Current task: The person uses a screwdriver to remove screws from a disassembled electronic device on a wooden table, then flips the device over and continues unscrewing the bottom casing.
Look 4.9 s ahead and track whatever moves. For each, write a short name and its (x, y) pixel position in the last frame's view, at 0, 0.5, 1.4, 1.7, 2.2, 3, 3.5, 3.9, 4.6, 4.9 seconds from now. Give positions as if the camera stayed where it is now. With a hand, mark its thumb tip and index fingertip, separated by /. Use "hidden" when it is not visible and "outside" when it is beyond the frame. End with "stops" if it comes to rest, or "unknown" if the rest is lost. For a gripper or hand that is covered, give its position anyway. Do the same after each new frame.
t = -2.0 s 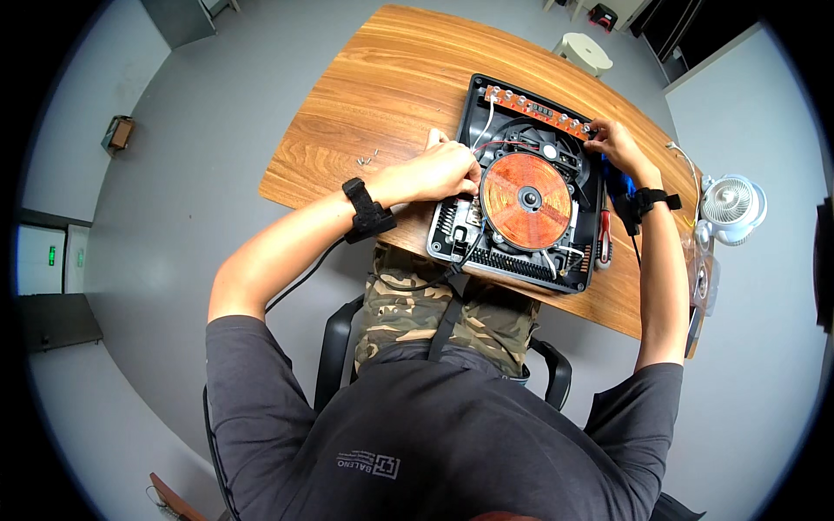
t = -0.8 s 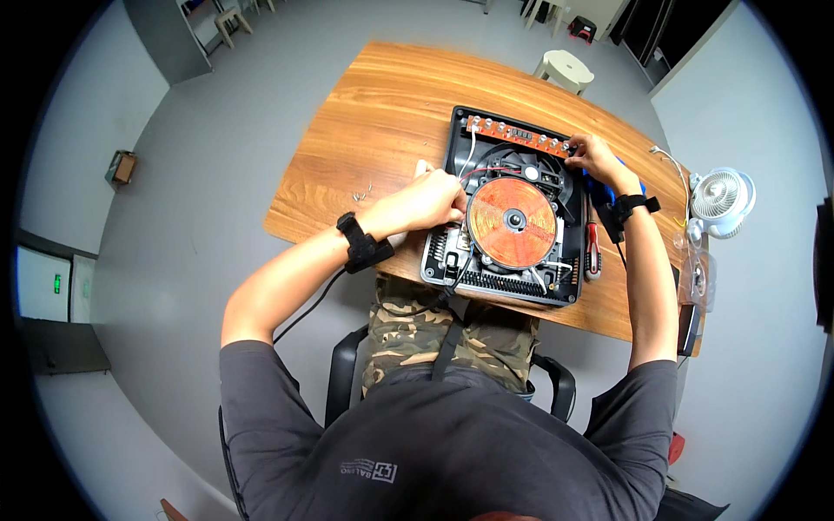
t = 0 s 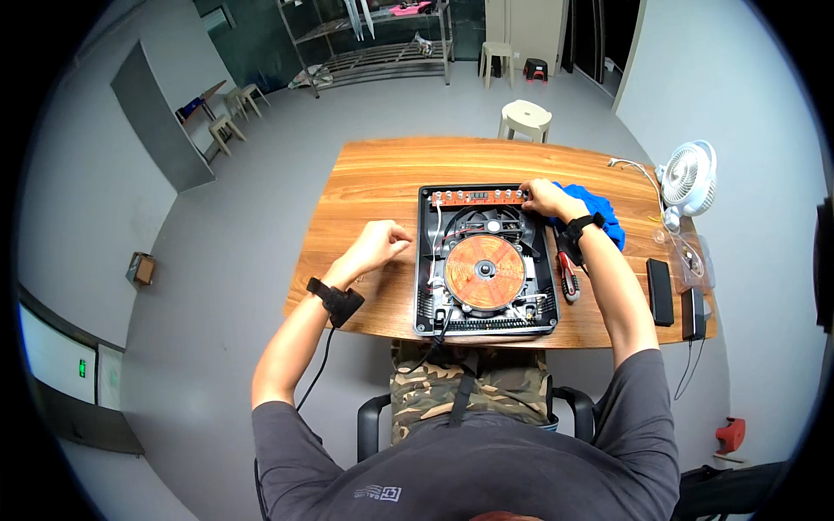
red-handled screwdriver: (564, 267) (564, 267) (566, 260) (573, 254) (558, 227) (512, 230) (514, 232) (523, 219) (557, 174) (560, 163)
left hand: (408, 243)/(410, 238) (400, 223)/(401, 221) (403, 219)/(400, 222) (406, 221)/(403, 222) (405, 222)/(403, 223) (447, 213)/(448, 208) (453, 223)/(455, 219) (458, 223)/(460, 219) (477, 223)/(484, 197) (485, 214)/(498, 202)
right hand: (528, 206)/(523, 191) (530, 201)/(529, 188) (556, 271)/(572, 263) (565, 262)/(577, 260) (553, 237)/(563, 228) (510, 242)/(507, 226) (512, 245)/(507, 229) (528, 226)/(526, 207) (551, 167)/(564, 155) (544, 158)/(558, 145)

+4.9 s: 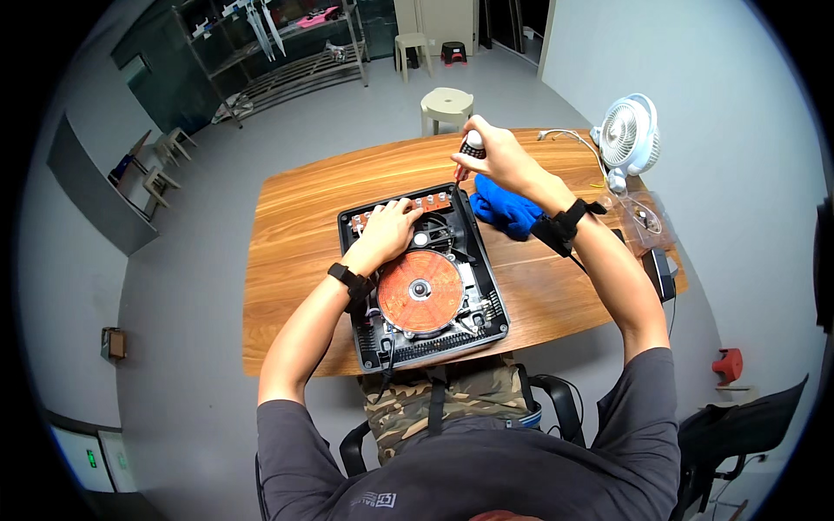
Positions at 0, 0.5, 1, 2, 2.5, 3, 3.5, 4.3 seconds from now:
red-handled screwdriver: (464, 167) (454, 174) stops
right hand: (453, 158)/(466, 140) (443, 166)/(454, 148) (440, 167)/(452, 150) (432, 149)/(447, 139) (442, 148)/(452, 136) (429, 152)/(453, 149) (444, 151)/(457, 149) (448, 153)/(456, 147)

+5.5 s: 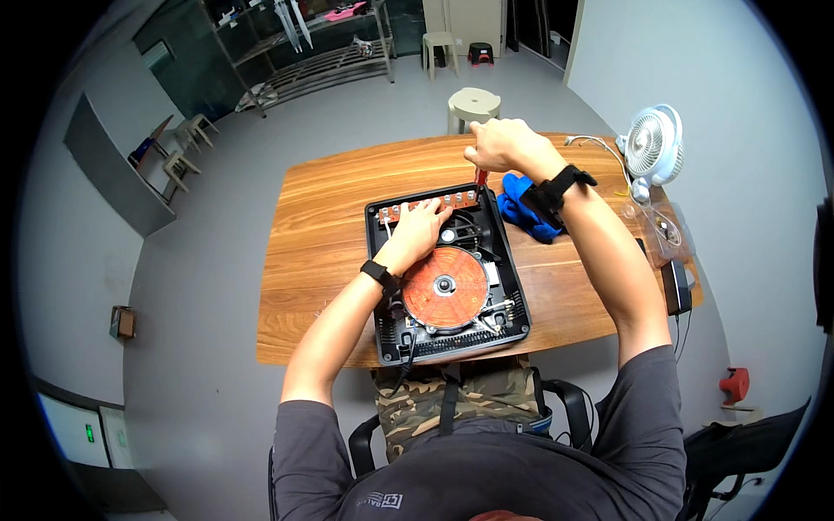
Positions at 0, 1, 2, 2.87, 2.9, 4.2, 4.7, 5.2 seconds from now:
red-handled screwdriver: (481, 175) (482, 174) (477, 171) (480, 171) (480, 171) (456, 166) (425, 190) (424, 193)
left hand: (431, 225)/(450, 209) (434, 227)/(451, 210) (408, 204)/(417, 196) (348, 212)/(346, 209) (348, 212)/(347, 209) (378, 207)/(381, 204) (393, 221)/(393, 216) (394, 224)/(395, 219)
right hand: (478, 151)/(483, 140) (480, 151)/(495, 160) (480, 161)/(471, 143) (479, 160)/(477, 142) (479, 160)/(477, 142) (461, 155)/(465, 141) (435, 183)/(436, 164) (432, 186)/(435, 167)

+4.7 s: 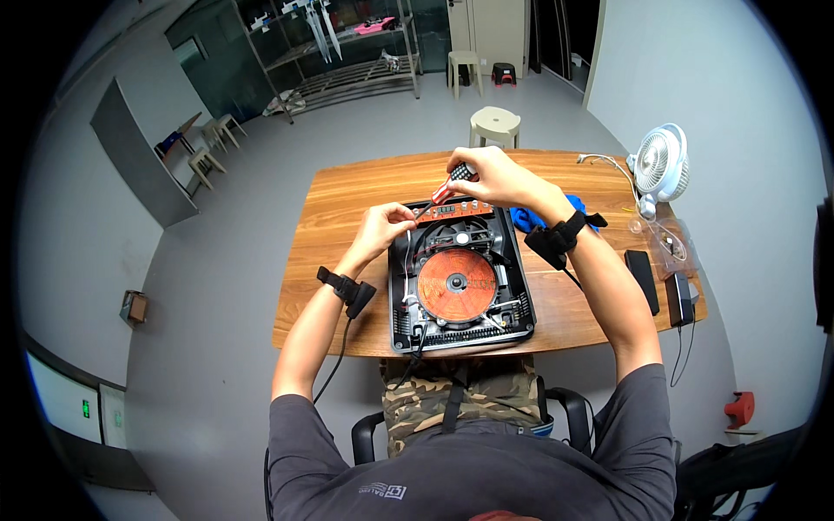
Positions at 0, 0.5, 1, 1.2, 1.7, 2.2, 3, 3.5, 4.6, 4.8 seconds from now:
red-handled screwdriver: (443, 193) (442, 195) (444, 196) (444, 196) (444, 197) (445, 199) (455, 197) (460, 194) (509, 166) (504, 170)
left hand: (412, 224)/(413, 219) (413, 226)/(414, 222) (416, 227)/(419, 218) (414, 229)/(417, 220) (414, 228)/(417, 221) (416, 229)/(419, 222) (421, 231)/(423, 224) (422, 230)/(425, 218) (444, 220)/(459, 213) (441, 222)/(461, 214)
right hand: (451, 186)/(454, 171) (449, 189)/(452, 173) (451, 190)/(454, 174) (450, 190)/(454, 174) (450, 191)/(454, 175) (451, 192)/(454, 176) (461, 187)/(467, 174) (469, 183)/(481, 177) (504, 149)/(519, 145) (497, 155)/(512, 150)

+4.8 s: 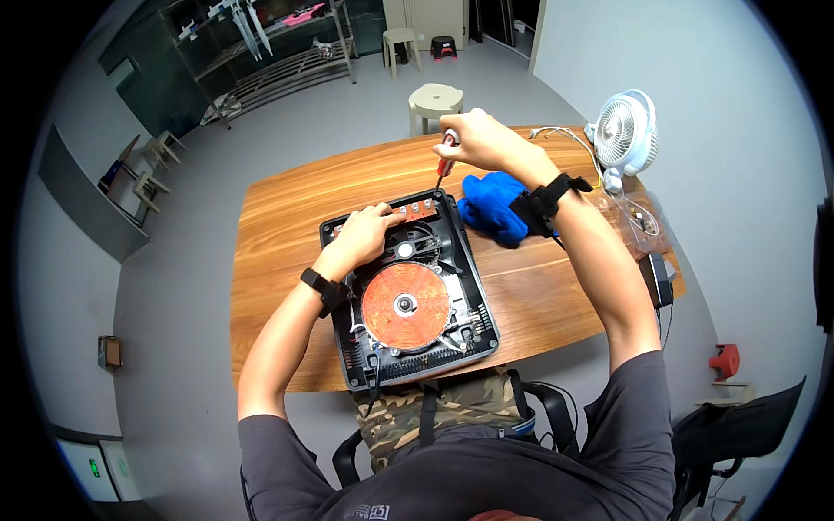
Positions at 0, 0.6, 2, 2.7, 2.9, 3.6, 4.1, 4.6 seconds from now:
red-handled screwdriver: (444, 164) (436, 169) (425, 169) stops
right hand: (434, 149)/(451, 140) (423, 156)/(441, 147) (405, 150)/(421, 144) (407, 150)/(413, 153) (405, 144)/(409, 136) (408, 146)/(412, 140) (402, 158)/(421, 150) (395, 158)/(411, 142)

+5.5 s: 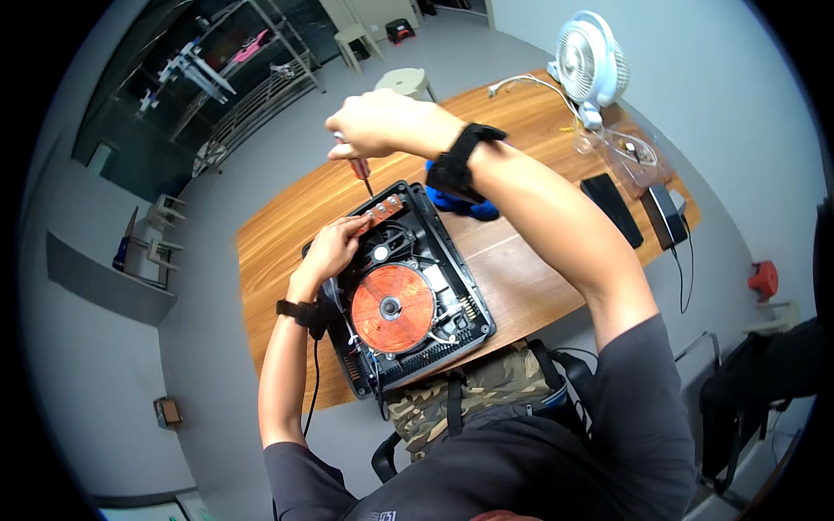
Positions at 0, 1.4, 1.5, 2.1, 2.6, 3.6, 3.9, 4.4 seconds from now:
red-handled screwdriver: (360, 167) (366, 167) (377, 159) (378, 168) stops
left hand: (353, 238)/(367, 219) (375, 219)/(371, 205) stops
right hand: (334, 160)/(350, 137) (345, 151)/(372, 131) (354, 146)/(379, 127) (352, 163)/(369, 141) (353, 166)/(370, 145) (360, 153)/(374, 151) (344, 152)/(367, 150) (360, 153)/(358, 140)

